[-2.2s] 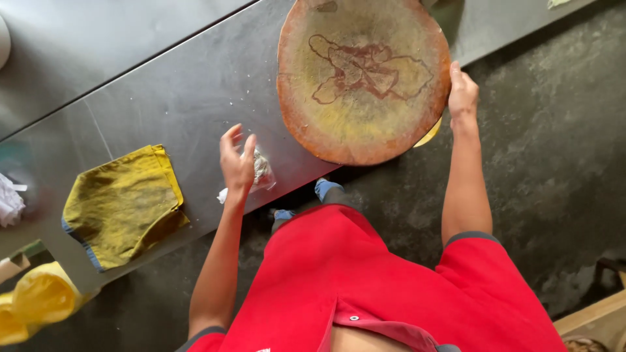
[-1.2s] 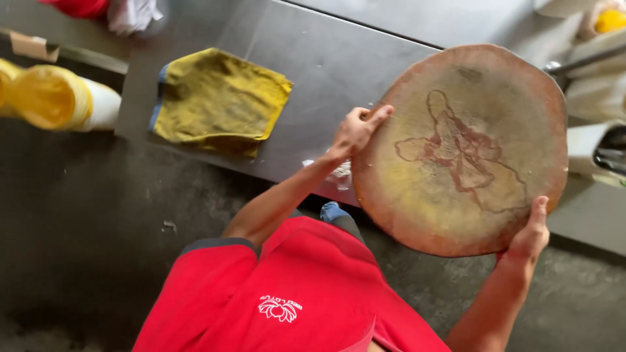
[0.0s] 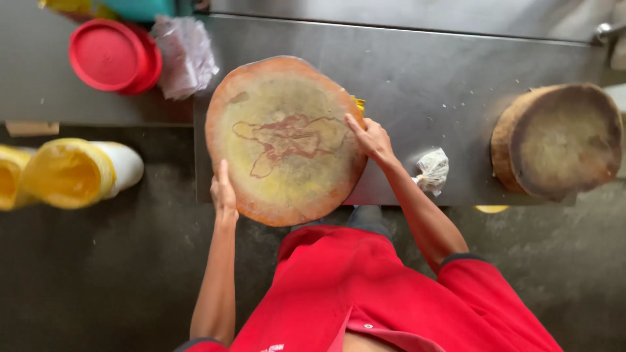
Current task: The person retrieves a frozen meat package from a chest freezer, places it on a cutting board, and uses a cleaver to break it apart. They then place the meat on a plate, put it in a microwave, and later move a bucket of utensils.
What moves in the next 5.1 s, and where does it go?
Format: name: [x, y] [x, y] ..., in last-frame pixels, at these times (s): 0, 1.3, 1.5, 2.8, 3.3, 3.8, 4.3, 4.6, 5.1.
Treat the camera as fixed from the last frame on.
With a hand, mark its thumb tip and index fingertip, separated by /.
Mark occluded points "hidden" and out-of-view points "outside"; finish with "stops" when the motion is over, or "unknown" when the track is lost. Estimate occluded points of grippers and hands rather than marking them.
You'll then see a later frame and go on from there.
small clear plastic meat bag: [431, 170] [428, 165] [414, 175] hidden hidden hidden [307, 167] [307, 167] [312, 165]
cleaver with wooden handle: hidden hidden hidden hidden hidden hidden [290, 207] [266, 289] [341, 143]
left hand: [228, 155]/[226, 164] [423, 182]/[412, 173] [413, 175]/[400, 185] [298, 286]/[295, 283] [298, 257]/[295, 254] [294, 259]/[290, 255] [335, 294]/[333, 288] [337, 303]/[338, 297] [331, 202]/[324, 191]
right hand: [344, 117]/[354, 125] [557, 177]/[553, 171] [540, 172]/[533, 166] [318, 185]/[321, 180] [272, 139]/[273, 137] [260, 148]/[264, 153] [310, 220]/[309, 219] [298, 287]/[306, 287] [357, 193]/[361, 193]

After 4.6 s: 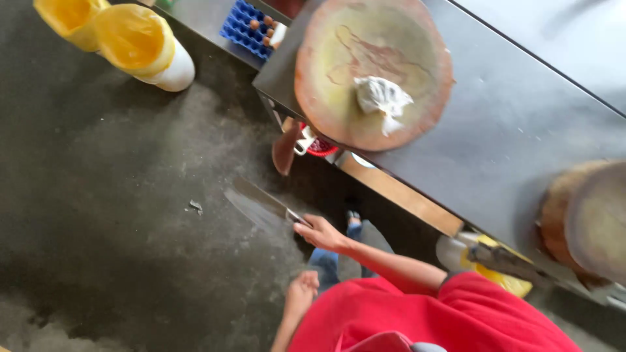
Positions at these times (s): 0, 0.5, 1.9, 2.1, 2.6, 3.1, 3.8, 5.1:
small clear plastic meat bag: [382, 99] [390, 99] [348, 86] [345, 77] [346, 77] [355, 84] [347, 79] [326, 69]
cleaver with wooden handle: [266, 207] [451, 42] [343, 108] [339, 102] [371, 127] [405, 39] [407, 51] [407, 51]
knotted end of plastic bag: hidden hidden hidden hidden [273, 80] [386, 33] [388, 57] [388, 57]
left hand: [314, 282]/[317, 279] [392, 141]/[402, 112] [313, 104]/[310, 102] [312, 101]/[313, 102] [278, 88]/[274, 93] [370, 44]/[364, 47] [348, 42]/[336, 59] [295, 29]/[299, 50]
right hand: [296, 228]/[302, 235] [443, 121]/[446, 124] [373, 130]/[379, 128] [370, 131]/[376, 124] [411, 147]/[413, 146] [429, 74]/[426, 50] [373, 73]/[369, 79] [339, 91]/[345, 89]

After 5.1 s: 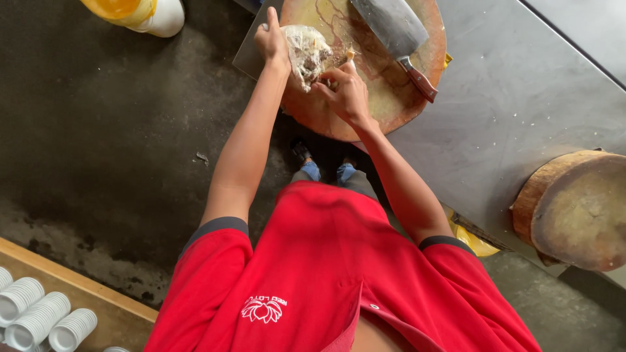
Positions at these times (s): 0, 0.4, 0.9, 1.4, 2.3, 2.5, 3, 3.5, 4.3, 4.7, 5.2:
small clear plastic meat bag: [304, 53] [278, 28] [292, 59] [303, 69] [293, 104] [300, 106] [258, 102] [140, 32] hidden hidden hidden
frozen piece of meat: [313, 64] [318, 73] [346, 76] [350, 79] [319, 51] stops
knotted end of plastic bag: [349, 60] [349, 60] hidden hidden [365, 66] [363, 65] [241, 115] [110, 28] hidden hidden hidden
left hand: [269, 8]/[275, 32] outside/[272, 15] [307, 45]/[313, 48] [309, 54]/[310, 49] [273, 109]/[273, 99] [284, 116]/[277, 107] [258, 113]/[251, 108] [124, 26]/[123, 27] [159, 84]/[146, 85] [213, 177]/[201, 181] [263, 203]/[252, 202]
right hand: [314, 85]/[321, 82] [333, 90]/[335, 88] [373, 89]/[363, 101] [377, 93]/[368, 104] [358, 78]/[369, 60] [363, 72]/[368, 77] [260, 125]/[251, 114] [155, 87]/[156, 78] [288, 142]/[294, 144] [326, 148]/[330, 147] [350, 163]/[354, 163]

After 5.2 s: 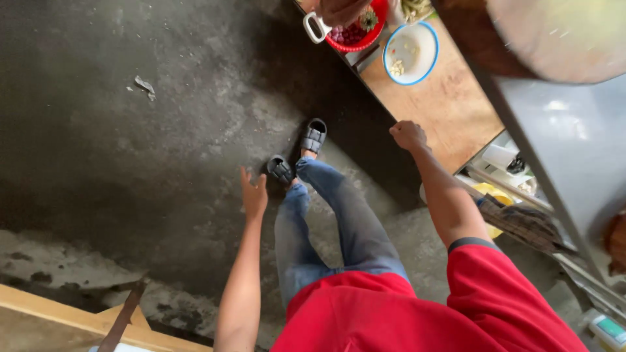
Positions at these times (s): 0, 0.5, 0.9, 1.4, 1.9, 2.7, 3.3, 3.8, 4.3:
yellow plastic plate: hidden outside outside outside [445, 40] [220, 113] outside hidden hidden
left hand: [262, 171]/[240, 165] [295, 158]/[277, 151] [315, 127]/[299, 119] [313, 125]/[301, 118] [307, 163]/[297, 153] [193, 130]/[201, 127] outside unknown
right hand: [389, 127]/[391, 129] [409, 62]/[411, 62] [428, 8]/outside outside [464, 36]/[463, 42] outside unknown

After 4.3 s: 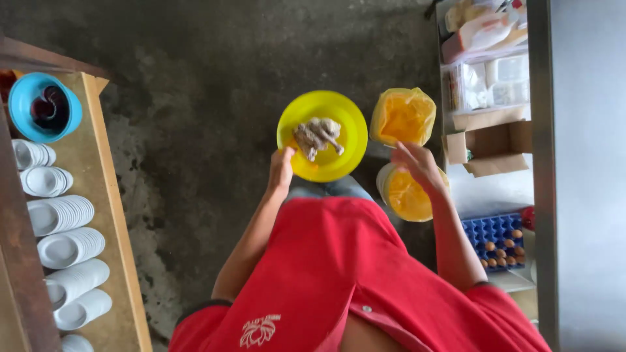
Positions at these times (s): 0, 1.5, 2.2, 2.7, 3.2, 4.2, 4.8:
frozen piece of meat: [318, 137] outside outside outside outside outside outside
yellow plastic plate: [322, 136] outside outside outside outside outside outside
left hand: [292, 154]/[295, 157] outside outside outside outside outside outside
right hand: [399, 149]/[396, 148] outside outside outside outside outside outside

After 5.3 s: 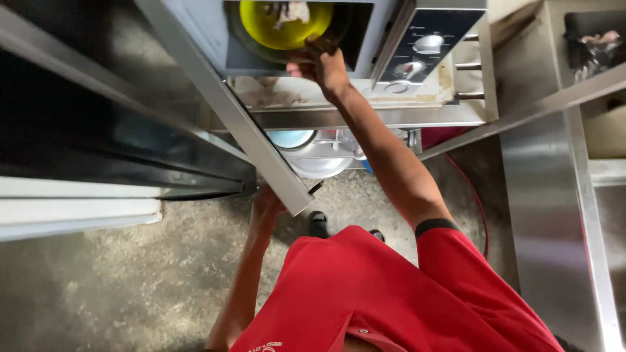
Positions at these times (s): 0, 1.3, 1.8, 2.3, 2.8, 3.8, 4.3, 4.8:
dark glass microwave door: [235, 112] [284, 46] stops
left hand: [285, 200]/[283, 187] [323, 109]/[319, 97] [233, 125]/[220, 114] [224, 101]/[209, 93] [225, 80]/[209, 80] [233, 82]/[218, 88] [271, 110]/[248, 104] [417, 125]/[419, 126]
right hand: [309, 41]/[303, 40] [410, 73]/[408, 85] [412, 71]/[400, 82] [415, 75]/[400, 86] [411, 89]/[409, 93] [423, 79]/[409, 89] [424, 139]/[417, 138] [416, 274]/[413, 268]

